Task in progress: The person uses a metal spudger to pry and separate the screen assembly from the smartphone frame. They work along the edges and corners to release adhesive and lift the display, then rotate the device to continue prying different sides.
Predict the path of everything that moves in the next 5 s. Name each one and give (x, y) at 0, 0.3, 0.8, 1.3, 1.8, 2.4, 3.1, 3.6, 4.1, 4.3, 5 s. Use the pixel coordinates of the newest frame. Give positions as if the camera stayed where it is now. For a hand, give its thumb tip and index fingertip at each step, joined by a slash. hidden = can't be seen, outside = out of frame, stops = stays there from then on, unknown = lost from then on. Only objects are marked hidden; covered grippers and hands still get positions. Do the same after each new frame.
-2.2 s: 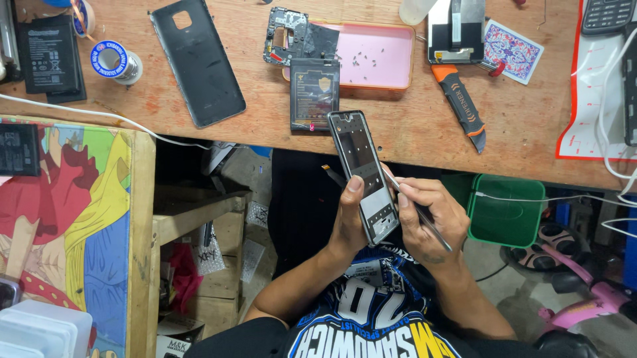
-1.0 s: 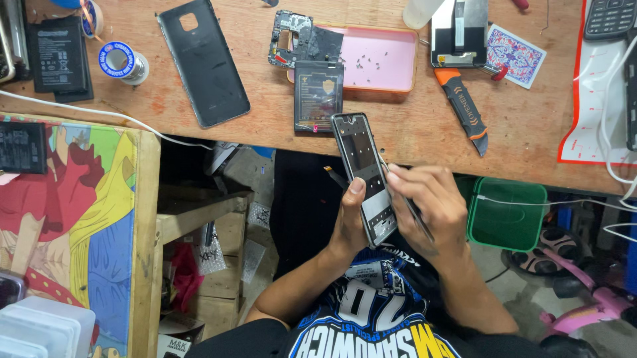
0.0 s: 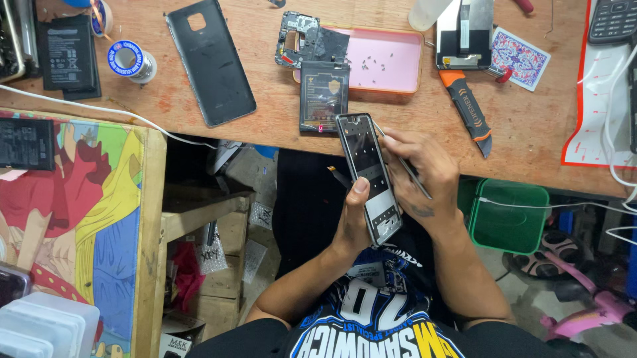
smartphone frame: (369, 179) (369, 180) (369, 177) (369, 177) (368, 178) (366, 177) (367, 178) (364, 176) (373, 200) (377, 215) (377, 216)
metal tweezers: (403, 161) (418, 216) (406, 170) (409, 185) (411, 170) (403, 155) (410, 174) (419, 183) (434, 148) (440, 138) (441, 141)
left hand: (360, 180)/(395, 185) (360, 182)/(395, 188) (360, 179)/(393, 186) (357, 181)/(390, 185) (356, 179)/(392, 180) (353, 179)/(389, 183) (354, 178)/(391, 181) (348, 177)/(388, 181) (345, 202)/(402, 212) (348, 216)/(407, 235) (352, 216)/(409, 230)
right hand: (385, 153)/(392, 145) (400, 198)/(404, 193) (388, 158)/(393, 149) (392, 171)/(396, 163) (392, 156)/(395, 146) (387, 146)/(392, 134) (393, 157)/(397, 151) (404, 165)/(406, 162) (390, 171)/(410, 138) (404, 154)/(419, 131) (405, 144)/(421, 131)

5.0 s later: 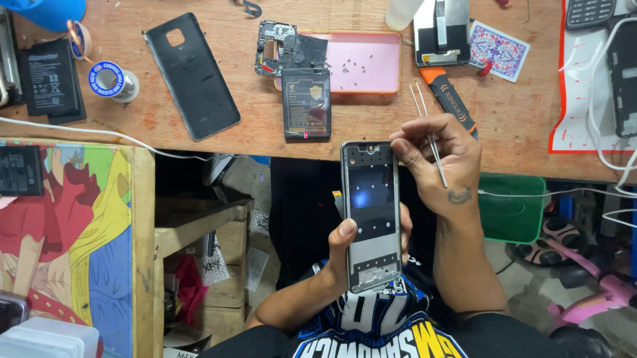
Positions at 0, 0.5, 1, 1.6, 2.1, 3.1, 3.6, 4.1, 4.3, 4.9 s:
smartphone frame: (371, 216) (340, 177) (312, 148) (313, 139) (328, 135) (315, 109) (330, 186) (338, 192) stops
metal tweezers: (430, 136) (418, 160) (448, 192) (425, 212) (452, 178) (417, 209) (420, 191) stops
left hand: (346, 218)/(405, 227) (328, 198)/(375, 176) (300, 182)/(336, 109) (328, 199)/(336, 96) (314, 174)/(366, 109) (354, 163)/(322, 87) (382, 175)/(318, 147) (387, 178)/(326, 155) stops
right hand: (395, 143)/(409, 128) (379, 194)/(396, 151) (433, 190)/(427, 179) (402, 206)/(401, 198) (447, 177)/(438, 167) (385, 200)/(384, 183) (391, 170)/(408, 172) (392, 162)/(405, 168) (392, 163)/(405, 170) (394, 165)/(409, 173)

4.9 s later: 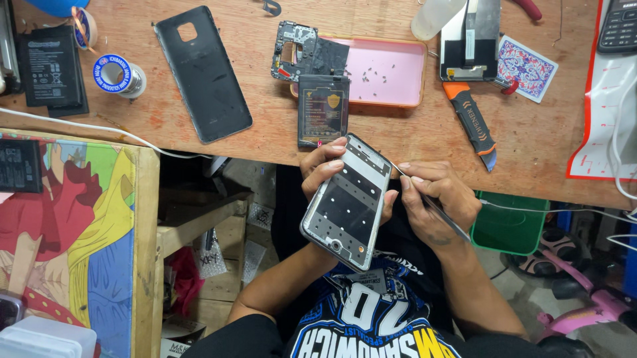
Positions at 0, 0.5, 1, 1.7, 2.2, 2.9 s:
smartphone frame: (346, 201) (346, 201) (344, 199) (341, 198) (339, 194) (335, 188)
metal tweezers: (430, 202) (431, 202) (425, 196) (432, 200) (432, 198) (444, 187)
left hand: (397, 190)/(335, 163) (397, 189)/(336, 163) (395, 187)/(335, 157) (393, 190)/(335, 155) (390, 188)/(333, 154) (385, 187)/(329, 144)
right hand: (404, 175)/(419, 185) (402, 175)/(418, 184) (396, 174)/(408, 176) (401, 180)/(411, 180) (401, 180)/(413, 180) (409, 173)/(418, 170)

